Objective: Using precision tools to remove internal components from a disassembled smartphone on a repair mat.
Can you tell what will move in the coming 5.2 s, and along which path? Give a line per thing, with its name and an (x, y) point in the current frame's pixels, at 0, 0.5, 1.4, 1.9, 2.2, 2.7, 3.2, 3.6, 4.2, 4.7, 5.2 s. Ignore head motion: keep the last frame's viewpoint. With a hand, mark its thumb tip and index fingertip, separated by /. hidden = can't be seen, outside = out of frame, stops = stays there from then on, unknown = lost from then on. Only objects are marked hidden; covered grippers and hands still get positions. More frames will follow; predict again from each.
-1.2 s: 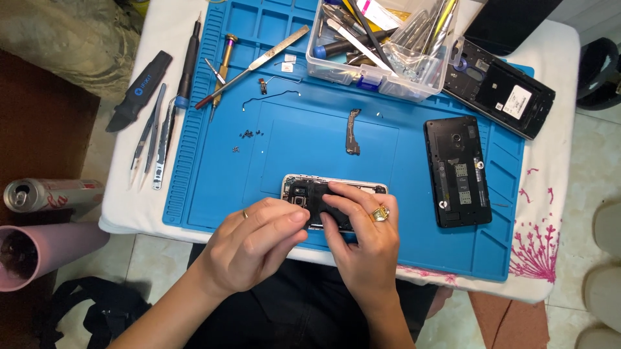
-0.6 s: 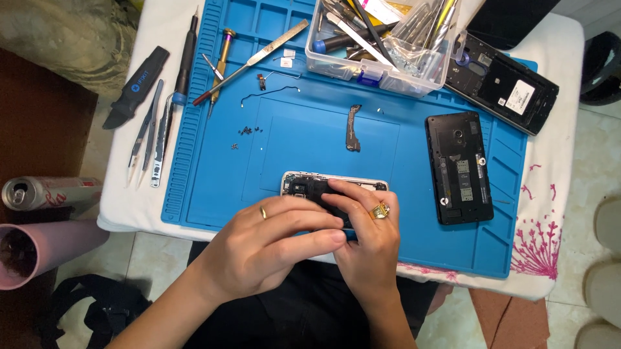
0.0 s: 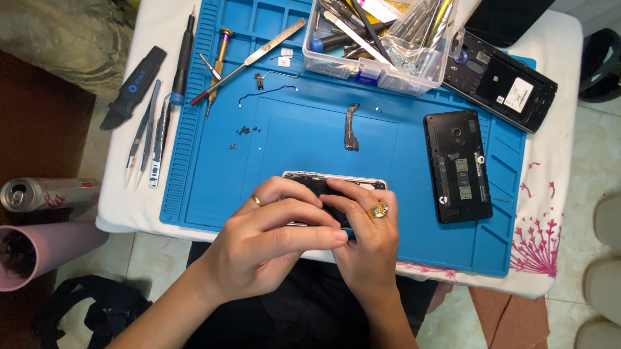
black precision screwdriver: hidden hidden hidden hidden hidden (172, 144) (166, 136) (193, 159) (271, 189) stops
left hand: (318, 232)/(340, 236) (320, 232)/(331, 233) (321, 239)/(339, 242) (315, 233)/(335, 240) (314, 236)/(331, 239) (176, 148)/(134, 120) (166, 137)/(123, 108) (191, 158)/(144, 130) (272, 190)/(239, 157) (273, 193)/(244, 159) (275, 195)/(245, 161)
right hand: (323, 208)/(323, 200) (320, 209)/(322, 200) (323, 210)/(321, 202) (319, 211)/(320, 202) (319, 212)/(321, 202) (315, 213)/(320, 202) (314, 213)/(320, 201) (312, 214)/(321, 200) (312, 216)/(320, 209) (312, 215)/(321, 217) (312, 214)/(323, 218)

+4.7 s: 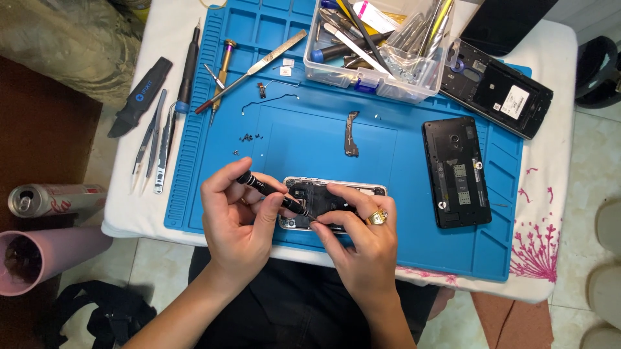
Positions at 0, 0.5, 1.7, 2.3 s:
left hand: (276, 198)/(248, 164) (277, 199)/(249, 167) (326, 239)/(316, 226) (352, 250)/(365, 243)
right hand: (314, 219)/(323, 221) (314, 219)/(324, 222) (338, 223)/(337, 206) (343, 220)/(339, 206)

